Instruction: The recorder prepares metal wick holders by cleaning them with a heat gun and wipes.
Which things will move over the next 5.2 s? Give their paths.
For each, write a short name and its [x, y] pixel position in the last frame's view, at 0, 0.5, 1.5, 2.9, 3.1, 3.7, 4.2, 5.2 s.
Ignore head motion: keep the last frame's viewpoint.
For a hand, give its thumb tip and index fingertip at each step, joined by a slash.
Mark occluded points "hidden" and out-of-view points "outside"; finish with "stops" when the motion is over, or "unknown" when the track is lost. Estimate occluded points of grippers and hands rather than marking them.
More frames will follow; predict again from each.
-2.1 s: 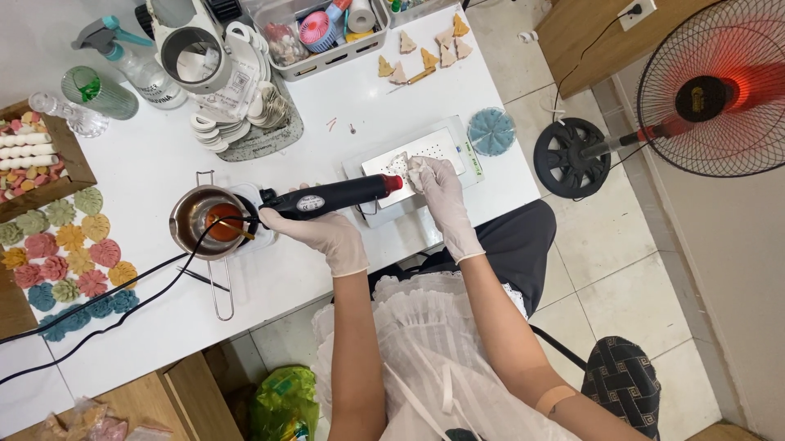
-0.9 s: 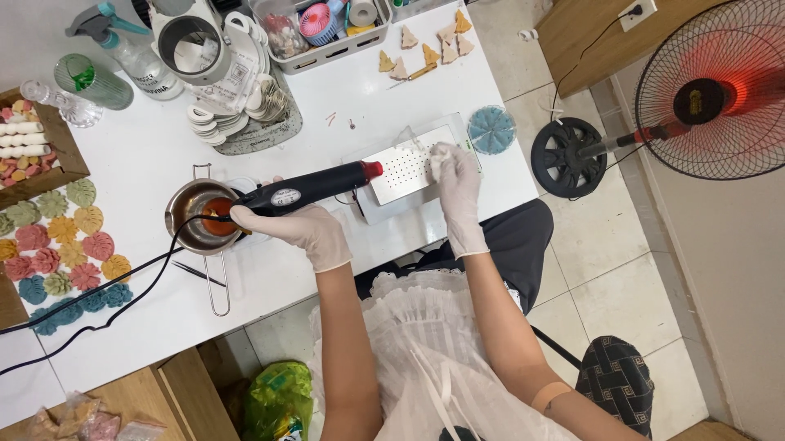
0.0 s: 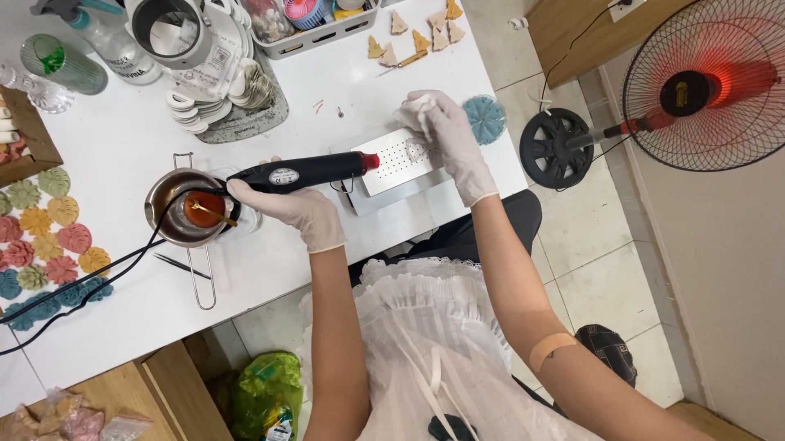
black heat gun with red nozzle: [307, 172] [315, 169] [308, 172] [311, 170] [311, 169] [312, 169] [315, 168] [322, 162]
crumpled white wipe: [417, 111] [411, 132] [403, 148] [403, 148] [404, 147] [406, 148] [407, 148] [412, 157]
left hand: [231, 187]/[248, 166] [243, 180]/[261, 162] [233, 186]/[250, 167] [236, 192]/[254, 168] [237, 191]/[253, 168] [238, 189]/[252, 167] [239, 187]/[252, 165] [250, 163]/[262, 143]
right hand: [425, 104]/[409, 102] [428, 125]/[418, 116] [408, 145]/[401, 131] [402, 146]/[400, 131] [401, 144]/[400, 130] [405, 143]/[402, 132] [408, 146]/[403, 132] [416, 155]/[407, 142]

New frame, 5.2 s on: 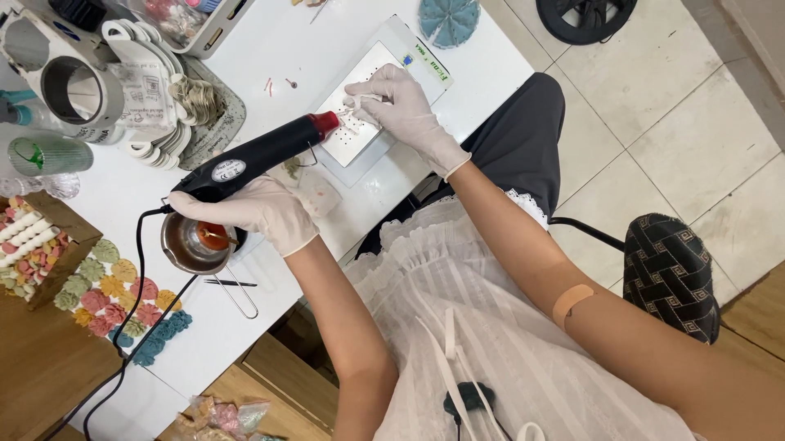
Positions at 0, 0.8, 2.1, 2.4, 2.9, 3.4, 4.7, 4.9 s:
black heat gun with red nozzle: [255, 157] [276, 166] [254, 169] [252, 161] [253, 165] [241, 174] [242, 164] [246, 164]
crumpled white wipe: [361, 105] [366, 106] [354, 54] [360, 67] [363, 85] [353, 109] [353, 117] [353, 119]
left hand: [170, 195]/[185, 160] [181, 194]/[208, 170] [170, 207]/[197, 173] [170, 203]/[189, 168] [178, 201]/[196, 170] [174, 221]/[187, 186] [183, 204]/[190, 182] [187, 199]/[192, 179]
right hand: [364, 101]/[349, 90] [369, 107]/[357, 93] [355, 53]/[343, 39] [367, 69]/[356, 47] [360, 83]/[349, 73] [352, 100]/[363, 86] [357, 107]/[374, 106] [356, 108]/[374, 106]

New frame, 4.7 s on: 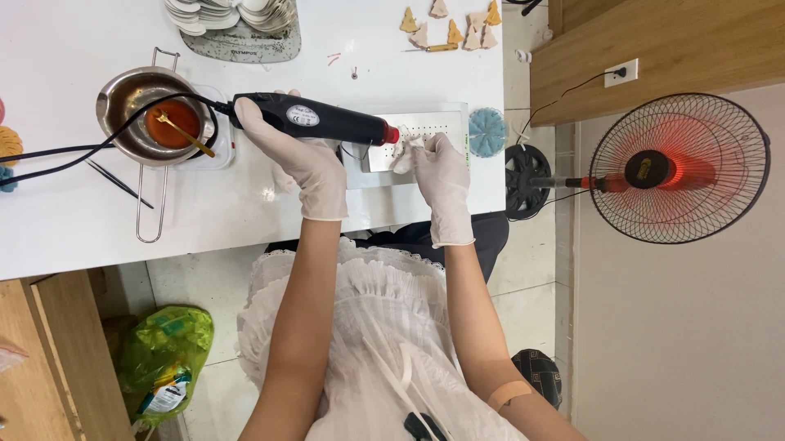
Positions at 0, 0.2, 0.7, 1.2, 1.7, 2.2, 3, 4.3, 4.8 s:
left hand: [245, 109]/[256, 96] [249, 107]/[259, 95] [250, 109]/[263, 101] [245, 107]/[259, 100] [251, 107]/[264, 101] [247, 99]/[260, 88] [251, 97]/[262, 85] [253, 98]/[271, 89] [243, 91]/[257, 76]
right hand: [415, 149]/[428, 158] [415, 149]/[427, 158] [417, 148]/[426, 153] [432, 148]/[425, 131] [422, 144]/[423, 136] stops

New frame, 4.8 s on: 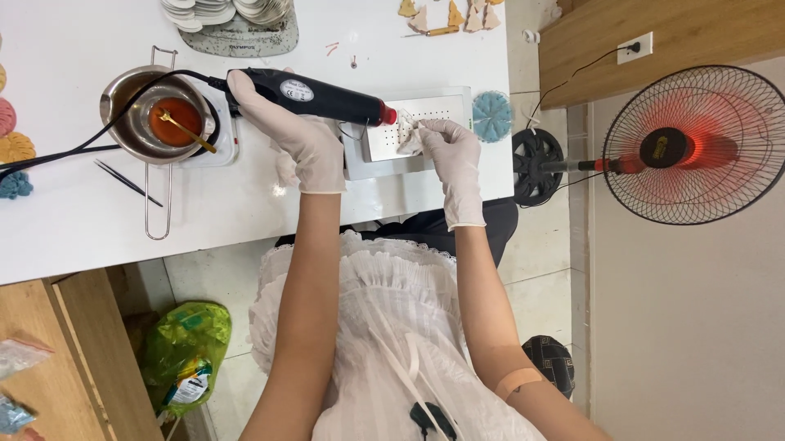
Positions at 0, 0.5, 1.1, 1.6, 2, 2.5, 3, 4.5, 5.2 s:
black heat gun with red nozzle: [315, 98] [324, 100] [347, 90] [359, 88] [360, 85] [362, 83] [363, 94] [353, 93] [332, 99]
crumpled white wipe: [410, 138] [417, 137] [423, 134] [425, 137] [426, 137] [425, 139] [427, 137] [425, 146] [428, 146]
left hand: [236, 82]/[252, 67] [240, 74]/[266, 63] [265, 65]/[291, 55] [297, 62]/[304, 55] [299, 59]/[310, 54] [306, 58]/[304, 45] [315, 75]/[314, 60] [309, 59]/[321, 65] [283, 45]/[292, 56]
right hand: [422, 132]/[422, 125] [429, 128]/[425, 123] [437, 128]/[426, 119] [436, 129]/[425, 119] [436, 130]/[424, 120] [436, 131]/[423, 120] [436, 130]/[423, 119] [436, 137]/[424, 131] [436, 137]/[424, 131]

